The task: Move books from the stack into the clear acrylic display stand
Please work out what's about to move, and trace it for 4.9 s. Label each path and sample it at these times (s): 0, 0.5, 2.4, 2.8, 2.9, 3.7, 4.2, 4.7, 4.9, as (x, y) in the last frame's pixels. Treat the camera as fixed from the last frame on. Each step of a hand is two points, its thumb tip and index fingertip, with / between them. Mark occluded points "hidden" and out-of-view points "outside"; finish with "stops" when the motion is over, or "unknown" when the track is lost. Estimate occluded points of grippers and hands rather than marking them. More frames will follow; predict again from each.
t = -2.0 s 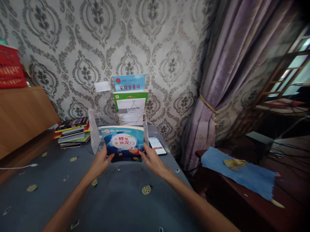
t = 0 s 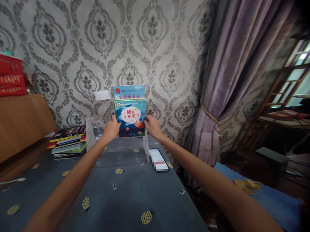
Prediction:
black and pink fireworks book: (68, 133) (68, 133) (68, 133) (68, 133) (68, 133) (69, 133) (62, 139) (59, 160) (55, 166)
right hand: (145, 121)/(142, 120) (146, 121)/(141, 122) (131, 198)/(124, 201) (130, 194)/(125, 201) (130, 193)/(125, 200) (130, 188)/(126, 194) (130, 191)/(126, 197) (131, 193)/(125, 197) (131, 193)/(125, 198)

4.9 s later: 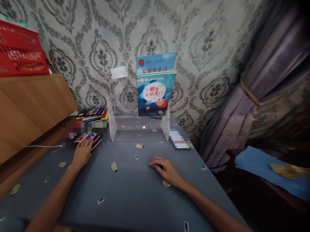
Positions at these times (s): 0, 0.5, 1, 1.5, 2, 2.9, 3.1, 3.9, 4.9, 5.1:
black and pink fireworks book: (86, 139) (86, 150) (117, 165) (138, 168) (142, 174) (148, 173) stops
left hand: (87, 148)/(93, 141) (89, 159)/(95, 152) (126, 179)/(128, 166) (152, 189)/(153, 174) (121, 193)/(141, 187) (125, 189)/(139, 180) (135, 180)/(141, 176) (139, 156)/(142, 153) (148, 155)/(155, 151) (150, 155)/(155, 151)
right hand: (154, 165)/(148, 168) (153, 165)/(148, 168) (153, 163)/(147, 162) (157, 158)/(153, 156) (156, 168)/(159, 178) (154, 179)/(158, 187) (154, 173)/(158, 181) (153, 156)/(149, 151) (158, 145)/(154, 145) (158, 145)/(154, 145)

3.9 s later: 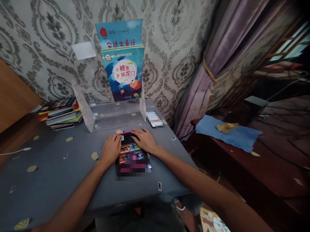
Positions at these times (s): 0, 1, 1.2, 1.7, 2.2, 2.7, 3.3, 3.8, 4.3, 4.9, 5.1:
black and pink fireworks book: (131, 152) (130, 152) (130, 153) (131, 152) (121, 155) (118, 155) (118, 155) (119, 156) (118, 155) (121, 150) (121, 150)
left hand: (120, 141)/(122, 137) (128, 137)/(135, 133) (130, 137)/(135, 132) (147, 167)/(148, 152) (142, 173)/(135, 167) (138, 150)/(137, 141) (138, 148)/(136, 142) (138, 147)/(137, 142) (127, 152)/(127, 144) (128, 149)/(125, 140) (130, 155)/(131, 147)
right hand: (132, 138)/(129, 134) (136, 127)/(133, 127) (136, 126)/(133, 127) (136, 128)/(133, 128) (136, 129)/(133, 128) (136, 129)/(132, 129) (139, 131)/(135, 128) (142, 127)/(138, 126) (137, 138)/(134, 138) (136, 135)/(132, 131) (134, 140)/(130, 137)

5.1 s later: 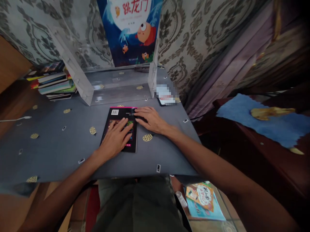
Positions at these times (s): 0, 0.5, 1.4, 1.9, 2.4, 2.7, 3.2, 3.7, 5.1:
black and pink fireworks book: (121, 128) (119, 129) (118, 132) (119, 129) (121, 129) (121, 128) (118, 132) (118, 132) (132, 126)
left hand: (130, 135)/(133, 126) (132, 153)/(134, 145) (128, 154)/(130, 145) (112, 144)/(114, 137) (113, 123)/(114, 118) (113, 115)/(114, 110) (116, 116)/(118, 110) (116, 110)/(114, 112) (115, 140)/(123, 140)
right hand: (137, 119)/(132, 115) (132, 128)/(127, 125) (136, 156)/(127, 153) (125, 158)/(123, 149) (128, 130)/(128, 117) (128, 127)/(129, 114) (130, 134)/(132, 121) (124, 146)/(126, 142) (134, 136)/(130, 130)

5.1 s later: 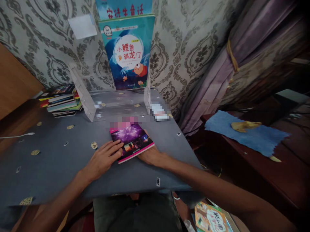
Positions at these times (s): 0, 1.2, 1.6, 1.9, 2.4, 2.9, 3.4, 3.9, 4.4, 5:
black and pink fireworks book: (131, 140) (127, 141) (127, 142) (126, 143) (126, 143) (127, 142) (127, 141) (128, 145) (128, 143) (126, 141)
left hand: (115, 154)/(123, 154) (116, 131)/(118, 128) (116, 131)/(120, 128) (129, 128)/(133, 124) (132, 128)/(137, 125) (139, 145)/(142, 140) (141, 162)/(145, 154) (142, 162)/(143, 155) (142, 162)/(143, 155) (143, 162)/(145, 153)
right hand: (134, 150)/(129, 143) (122, 136)/(118, 129) (136, 127)/(131, 123) (140, 125)/(133, 120) (141, 124)/(133, 120) (138, 127)/(133, 122) (140, 135)/(134, 131) (148, 153)/(139, 151) (149, 158)/(142, 160) (151, 151)/(144, 156)

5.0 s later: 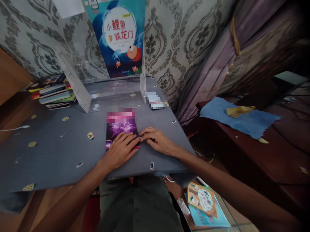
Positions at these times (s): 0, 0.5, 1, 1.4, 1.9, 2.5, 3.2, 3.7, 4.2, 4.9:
left hand: (138, 148)/(140, 140) (137, 148)/(137, 145) (130, 141)/(134, 137) (130, 142)/(134, 138) (129, 141)/(134, 137) (128, 141)/(131, 133) (113, 127)/(113, 121) stops
right hand: (146, 138)/(140, 142) (134, 115)/(129, 114) (136, 119)/(129, 117) (136, 118)/(129, 115) (135, 119)/(130, 116) (134, 119)/(130, 116) (129, 136)/(129, 117) (128, 135)/(129, 116) (132, 130)/(129, 121) (129, 163)/(125, 150)

